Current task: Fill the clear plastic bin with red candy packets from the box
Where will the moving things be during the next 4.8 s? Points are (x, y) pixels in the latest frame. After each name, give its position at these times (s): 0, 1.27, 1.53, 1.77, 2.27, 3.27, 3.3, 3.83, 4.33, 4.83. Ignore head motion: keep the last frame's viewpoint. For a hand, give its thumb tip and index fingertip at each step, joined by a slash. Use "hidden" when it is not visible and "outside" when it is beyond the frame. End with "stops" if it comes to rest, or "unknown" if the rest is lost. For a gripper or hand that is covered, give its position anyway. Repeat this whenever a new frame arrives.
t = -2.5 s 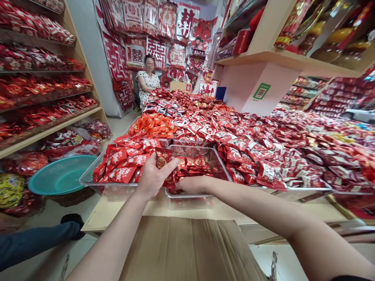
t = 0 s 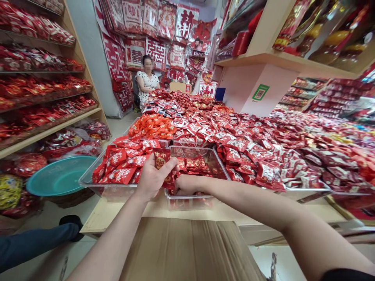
small bunch of red and gold candy packets: (162, 158) (156, 157) (158, 158) (159, 158) (167, 160) (170, 155) (171, 155) (174, 156) stops
left hand: (175, 160)/(172, 161) (169, 156)/(168, 153) (171, 157)/(169, 155) (171, 157)/(168, 156) (179, 164)/(168, 145) (179, 160)/(171, 149) (179, 160)/(171, 149) (180, 162)/(174, 149) stops

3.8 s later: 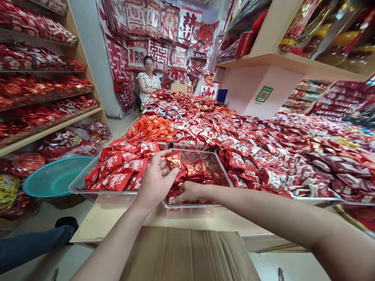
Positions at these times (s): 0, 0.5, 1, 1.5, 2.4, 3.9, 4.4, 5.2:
right hand: (172, 206)/(183, 200) (179, 204)/(172, 191) (183, 212)/(174, 200) (179, 209)/(172, 194) (179, 203)/(177, 194) (189, 196)/(186, 196) (189, 197)/(185, 202) (189, 199)/(189, 193)

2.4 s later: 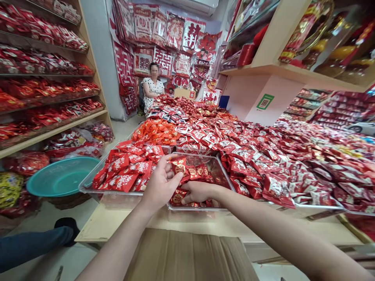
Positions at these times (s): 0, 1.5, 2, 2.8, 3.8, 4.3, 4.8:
right hand: (183, 205)/(181, 197) (193, 199)/(189, 199) (192, 200)/(188, 205) (192, 202)/(192, 196) (203, 191)/(205, 193) (184, 194)/(182, 195) (192, 197)/(189, 197)

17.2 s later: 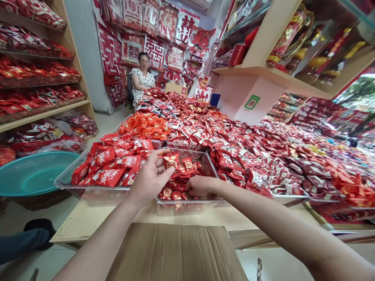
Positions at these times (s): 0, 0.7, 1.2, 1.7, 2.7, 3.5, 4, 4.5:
left hand: (175, 167)/(172, 152) (175, 167)/(171, 152) (175, 167)/(172, 152) (175, 167)/(171, 152) (175, 167)/(172, 153) (171, 164)/(163, 153) (172, 166)/(165, 154) (173, 167)/(166, 155)
right hand: (193, 195)/(189, 196) (193, 195)/(189, 193) (188, 181)/(193, 183) (183, 184)/(184, 182) (183, 184)/(181, 183) (198, 201)/(196, 204) (197, 202)/(191, 205) (195, 199)/(191, 202)

